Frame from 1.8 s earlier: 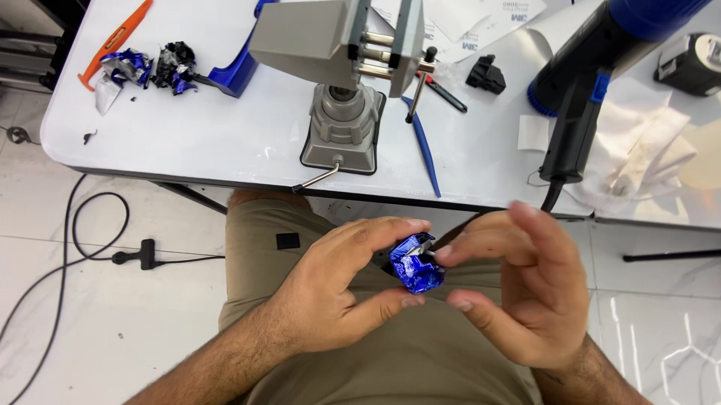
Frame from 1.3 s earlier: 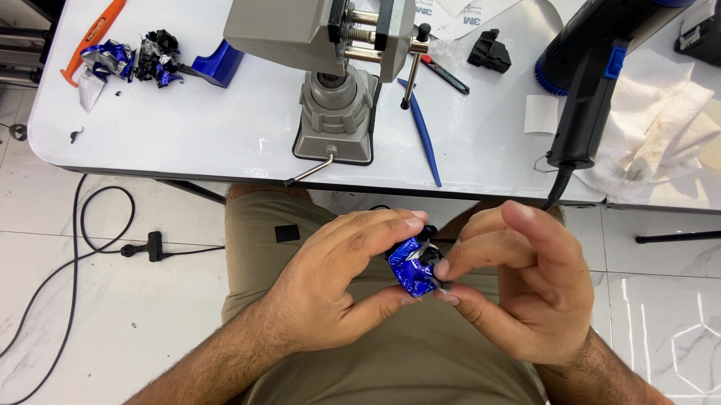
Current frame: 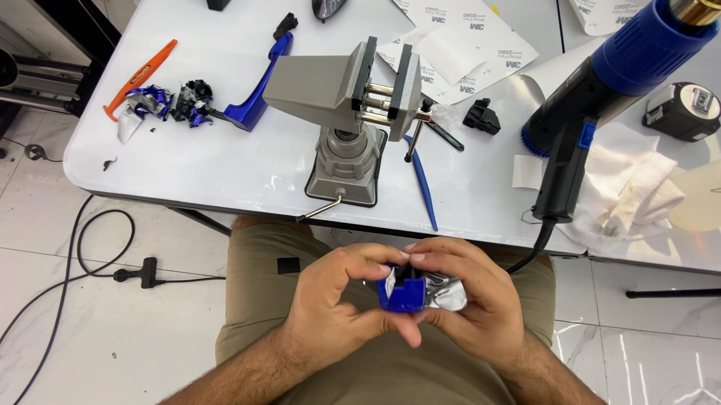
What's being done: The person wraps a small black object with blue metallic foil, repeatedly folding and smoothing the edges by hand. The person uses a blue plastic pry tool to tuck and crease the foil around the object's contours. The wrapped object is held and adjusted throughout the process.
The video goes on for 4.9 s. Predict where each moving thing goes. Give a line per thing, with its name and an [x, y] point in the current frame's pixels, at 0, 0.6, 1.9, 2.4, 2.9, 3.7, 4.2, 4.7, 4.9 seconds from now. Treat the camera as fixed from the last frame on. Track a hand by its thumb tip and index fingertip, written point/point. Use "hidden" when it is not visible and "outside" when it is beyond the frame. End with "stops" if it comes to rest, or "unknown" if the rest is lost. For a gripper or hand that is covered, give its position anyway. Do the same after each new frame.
small black plastic cap: [402, 290] [405, 344] [419, 312] [413, 309] [429, 323] [419, 308] [419, 320] [407, 308] [400, 307]
blue metallic foil wrap: [426, 292] [414, 335] [418, 303] [415, 295] [431, 305] [423, 291] [420, 302] [412, 290] [408, 292]
left hand: [419, 333]/[382, 274] [388, 361]/[396, 343] [390, 336]/[383, 312] [397, 324]/[384, 326] [386, 334]/[366, 342] [389, 304]/[390, 310] [381, 292]/[382, 302] [394, 297]/[391, 290] [379, 283]/[379, 286]
right hand: [415, 321]/[417, 260] [423, 367]/[402, 327] [427, 310]/[422, 315] [431, 373]/[404, 254] [407, 347]/[413, 304] [394, 337]/[408, 289] [402, 347]/[397, 304] [388, 322]/[396, 284] [387, 325]/[395, 285]

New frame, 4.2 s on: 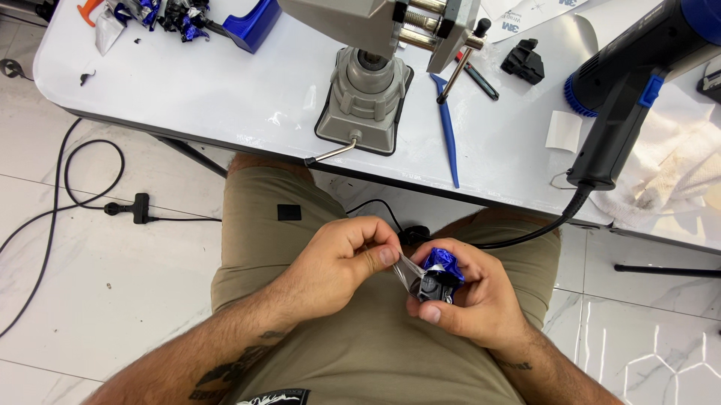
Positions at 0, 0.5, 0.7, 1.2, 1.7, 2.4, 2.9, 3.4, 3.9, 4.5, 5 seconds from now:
small black plastic cap: [436, 283] [423, 270] [417, 269] [410, 269] [413, 265] [394, 278] [407, 284] [390, 283] [372, 282] [352, 245] [379, 258]
blue metallic foil wrap: [438, 264] [431, 252] [427, 253] [418, 259] [426, 255] [395, 250] [399, 259] [385, 241] [461, 235] [419, 314] [422, 281]
left hand: [395, 251]/[395, 260] [413, 257]/[411, 250] [400, 241]/[398, 244] [390, 240]/[407, 182] [419, 233]/[409, 241] [414, 219]/[399, 233] [396, 291]/[395, 261] [411, 294]/[383, 265] [353, 276]/[313, 289] [341, 238]/[354, 262] [384, 256]/[386, 276]
right hand: [418, 310]/[413, 265] [399, 282]/[411, 243] [397, 285]/[409, 244] [392, 295]/[402, 225] [382, 276]/[399, 279] [369, 300]/[397, 285] [396, 327]/[371, 266] [393, 250]/[429, 287] [486, 223]/[475, 257] [434, 288]/[433, 301] [372, 290]/[389, 235]

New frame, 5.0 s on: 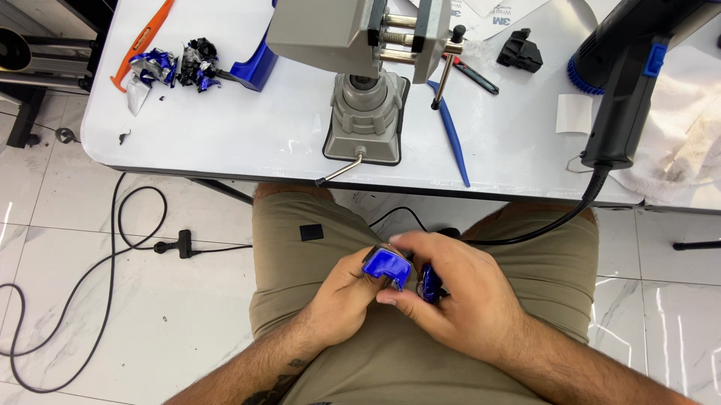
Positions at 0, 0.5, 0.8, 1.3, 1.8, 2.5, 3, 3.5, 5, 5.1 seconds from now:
small black plastic cap: [386, 267] [386, 265] [397, 270] [395, 266] [388, 262] [388, 259] [395, 257] [411, 277] [409, 299] [402, 276]
blue metallic foil wrap: [430, 285] [439, 290] [459, 292] [462, 283] [449, 297] [486, 277] hidden hidden [424, 300] [499, 314]
left hand: [390, 264]/[398, 284] [382, 281]/[401, 215] [393, 279]/[407, 231] [396, 279]/[416, 223] [396, 267]/[402, 230] [393, 279]/[411, 240] [400, 270]/[409, 259] [409, 292]/[423, 278] [430, 328]/[408, 312] [422, 292]/[403, 291]
right hand: [383, 299]/[393, 243] [409, 275]/[398, 232] [417, 279]/[428, 268] [425, 263]/[425, 260] [414, 277]/[414, 262] [439, 263]/[442, 240] [432, 264]/[417, 259] [435, 257]/[431, 262] [456, 289]/[452, 293] [531, 316]/[540, 304]

